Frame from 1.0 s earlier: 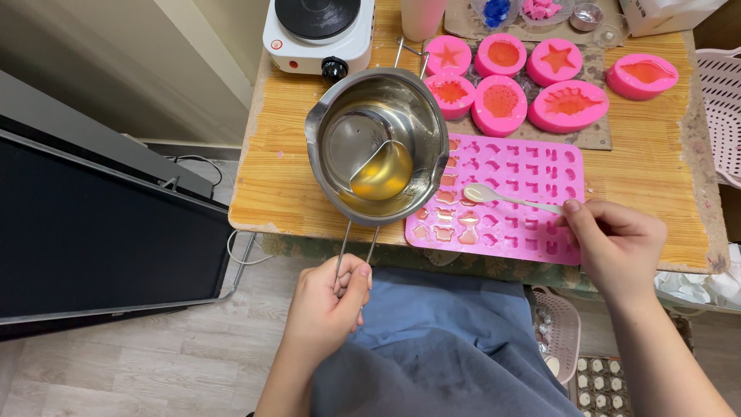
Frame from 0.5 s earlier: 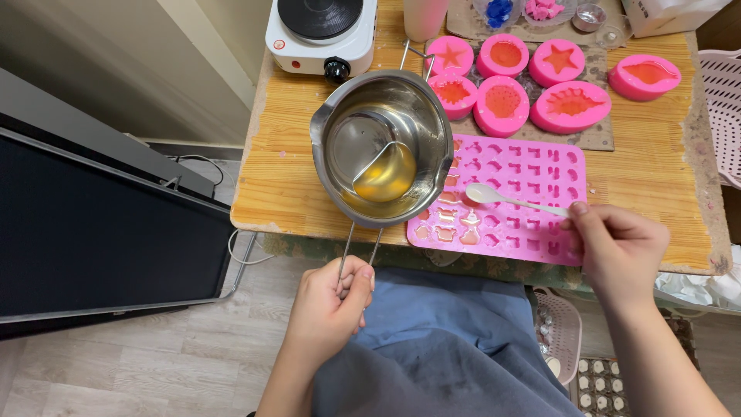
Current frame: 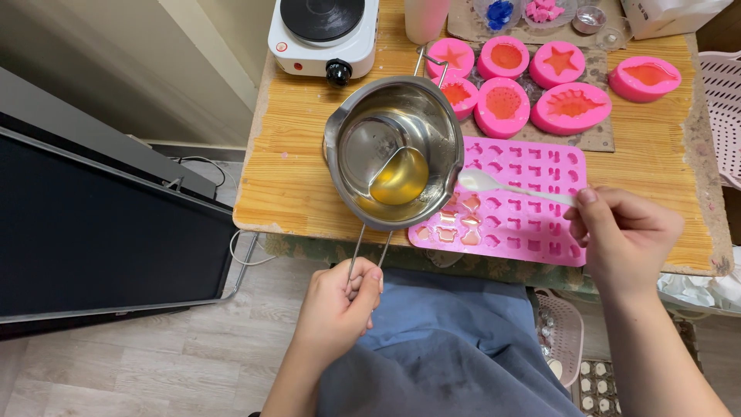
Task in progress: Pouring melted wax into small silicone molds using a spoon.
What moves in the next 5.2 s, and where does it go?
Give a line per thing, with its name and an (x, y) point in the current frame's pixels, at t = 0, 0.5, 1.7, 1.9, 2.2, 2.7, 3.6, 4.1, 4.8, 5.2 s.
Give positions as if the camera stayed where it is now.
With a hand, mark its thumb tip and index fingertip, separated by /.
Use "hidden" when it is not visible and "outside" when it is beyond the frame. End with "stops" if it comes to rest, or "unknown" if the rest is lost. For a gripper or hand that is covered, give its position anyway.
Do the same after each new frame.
stainless steel melting pot with wire handle: (394, 154) (383, 150) (379, 152) (379, 152) (379, 153) (379, 153) (381, 151) (380, 152) (391, 156) (407, 160)
white plastic spoon: (519, 191) (509, 208) (503, 216) (506, 202) (503, 221) (509, 201) (522, 204) (518, 197) (527, 179) (466, 181)
right hand: (588, 192)/(577, 214) (561, 213)/(564, 225) (549, 228)/(555, 232) (549, 219)/(554, 222) (549, 238)/(556, 239) (551, 220)/(557, 221) (570, 220)/(573, 225) (564, 216)/(568, 220) (582, 198)/(582, 208) (509, 179)/(515, 191)

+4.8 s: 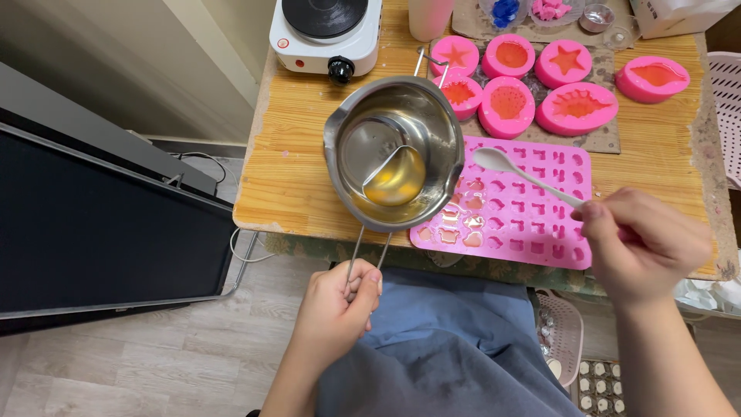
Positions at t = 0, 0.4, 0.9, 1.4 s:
stainless steel melting pot with wire handle: (395, 154) (411, 158) (414, 158) (389, 150)
white plastic spoon: (531, 178) (470, 180) (468, 185) (522, 182)
right hand: (588, 198)/(587, 208) (514, 178)/(520, 190) (524, 169)/(525, 191) (591, 172)/(586, 190)

